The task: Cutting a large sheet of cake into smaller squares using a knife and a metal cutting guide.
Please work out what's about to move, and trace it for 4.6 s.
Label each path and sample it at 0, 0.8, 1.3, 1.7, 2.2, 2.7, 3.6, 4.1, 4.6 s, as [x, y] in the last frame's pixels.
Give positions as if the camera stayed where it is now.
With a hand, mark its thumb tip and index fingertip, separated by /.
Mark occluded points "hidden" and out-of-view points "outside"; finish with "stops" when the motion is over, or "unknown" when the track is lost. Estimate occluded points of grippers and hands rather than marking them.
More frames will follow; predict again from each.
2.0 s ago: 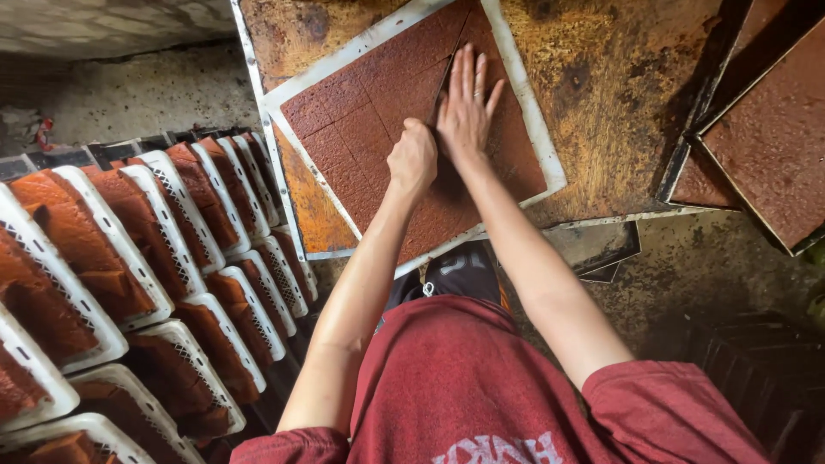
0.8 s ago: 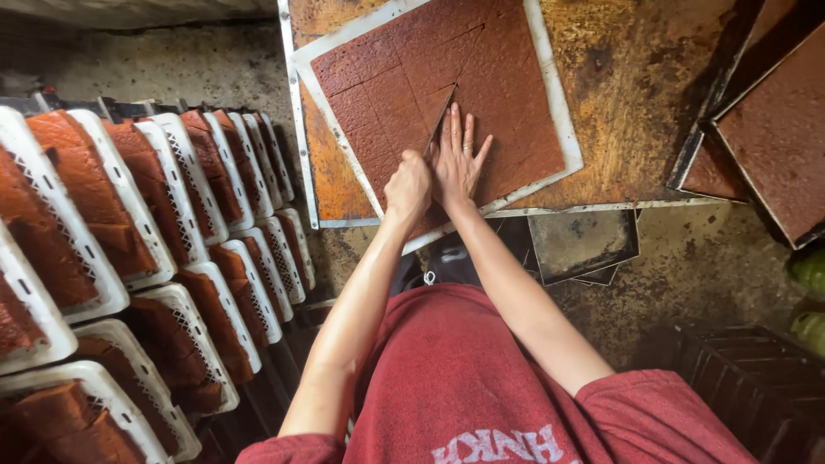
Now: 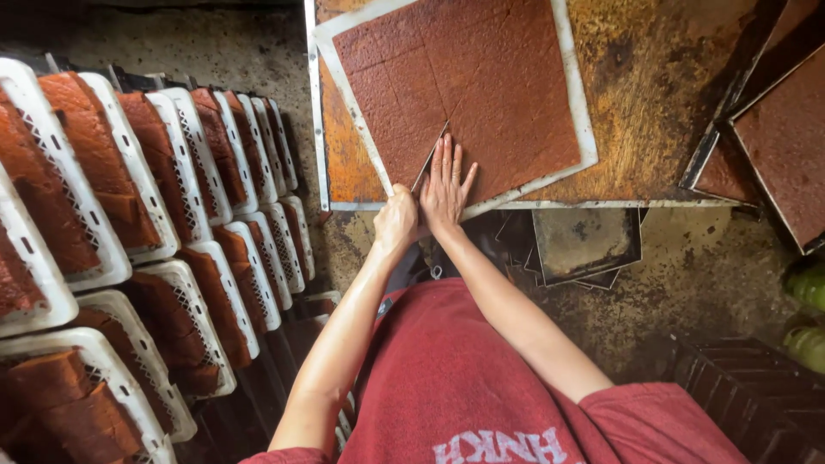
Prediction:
long kitchen knife with black handle: [427, 164] [408, 200] [403, 204] [358, 250] [474, 21] outside [459, 67] [446, 83] [423, 125]
left hand: [419, 205]/[404, 200] [393, 235]/[382, 233] [391, 242]/[377, 237] [365, 249]/[353, 248] [462, 63]/[450, 68] [476, 32]/[464, 40] [430, 104]/[429, 106] [428, 117]/[417, 118] [411, 153]/[399, 157]
right hand: [427, 170]/[442, 137] [422, 179]/[434, 149] [422, 178]/[433, 148] [390, 193]/[411, 153] [471, 86]/[492, 51] [491, 25]/outside [467, 59]/[485, 12] [441, 107]/[455, 69] [432, 122]/[445, 86]

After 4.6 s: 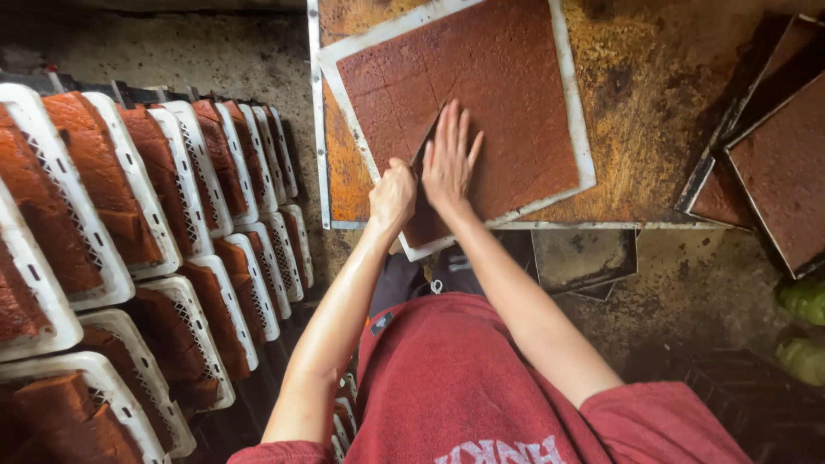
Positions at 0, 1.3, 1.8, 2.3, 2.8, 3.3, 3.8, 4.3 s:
long kitchen knife with black handle: [424, 143] [392, 197] [334, 249] [455, 30] [457, 20] [432, 70] [413, 109] [393, 140]
left hand: [412, 171]/[400, 174] [376, 239]/[365, 241] [345, 258]/[335, 258] [440, 66]/[431, 75] [441, 55]/[433, 59] [407, 111]/[397, 96] [387, 145]/[387, 141] [384, 171]/[372, 171]
right hand: [433, 141]/[446, 107] [406, 177]/[419, 146] [377, 182]/[397, 142] [446, 76]/[463, 37] [446, 71]/[455, 26] [439, 72]/[454, 32] [422, 103]/[440, 64] [401, 137]/[416, 98]

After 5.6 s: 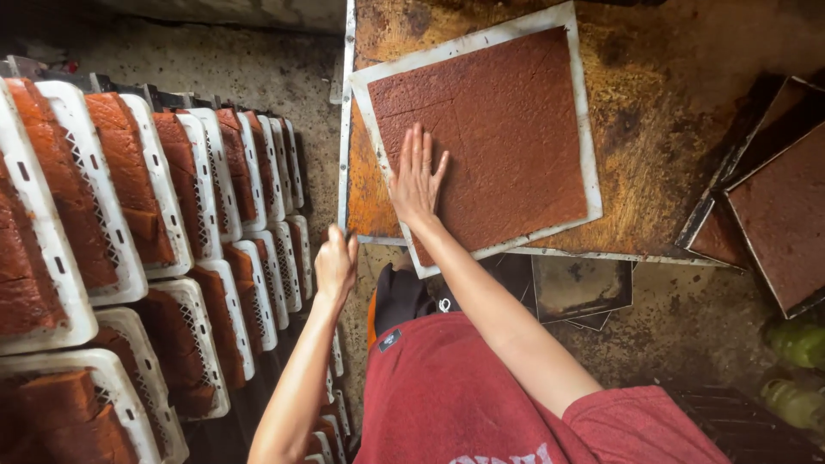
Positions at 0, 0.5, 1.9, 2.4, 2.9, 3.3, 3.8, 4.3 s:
long kitchen knife with black handle: [348, 222] [439, 77] [399, 131] [385, 151] [369, 173] [376, 88] [390, 87] [367, 126]
left hand: [356, 234]/[344, 237] [425, 102]/[417, 108] [385, 162]/[370, 162] [371, 188]/[359, 188] [362, 205]/[348, 207] [369, 124]/[359, 139] [388, 98]/[375, 117] [357, 154]/[346, 164]
right hand: [389, 170]/[408, 133] [431, 107]/[442, 73] [407, 130]/[424, 92] [408, 128]/[424, 93] [408, 129]/[424, 93] [382, 132]/[403, 88] [396, 134]/[396, 93] [381, 128]/[393, 90]

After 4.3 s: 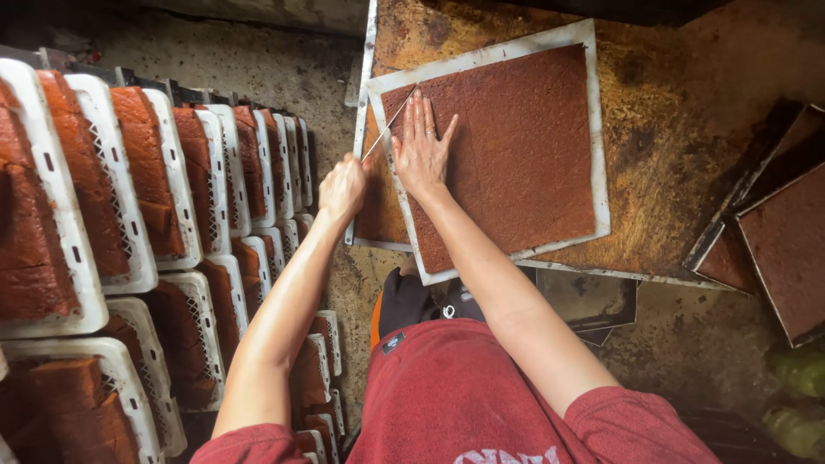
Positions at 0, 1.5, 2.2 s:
long kitchen knife with black handle: [380, 135] [386, 189] [386, 189]
white square board with brown cake sheet: [492, 152] [492, 152] [492, 178]
left hand: [368, 161]/[356, 170] [388, 228]/[368, 226] [401, 166]/[390, 201]
right hand: [393, 137]/[408, 100] [588, 192]/[614, 190] [589, 234]/[585, 240]

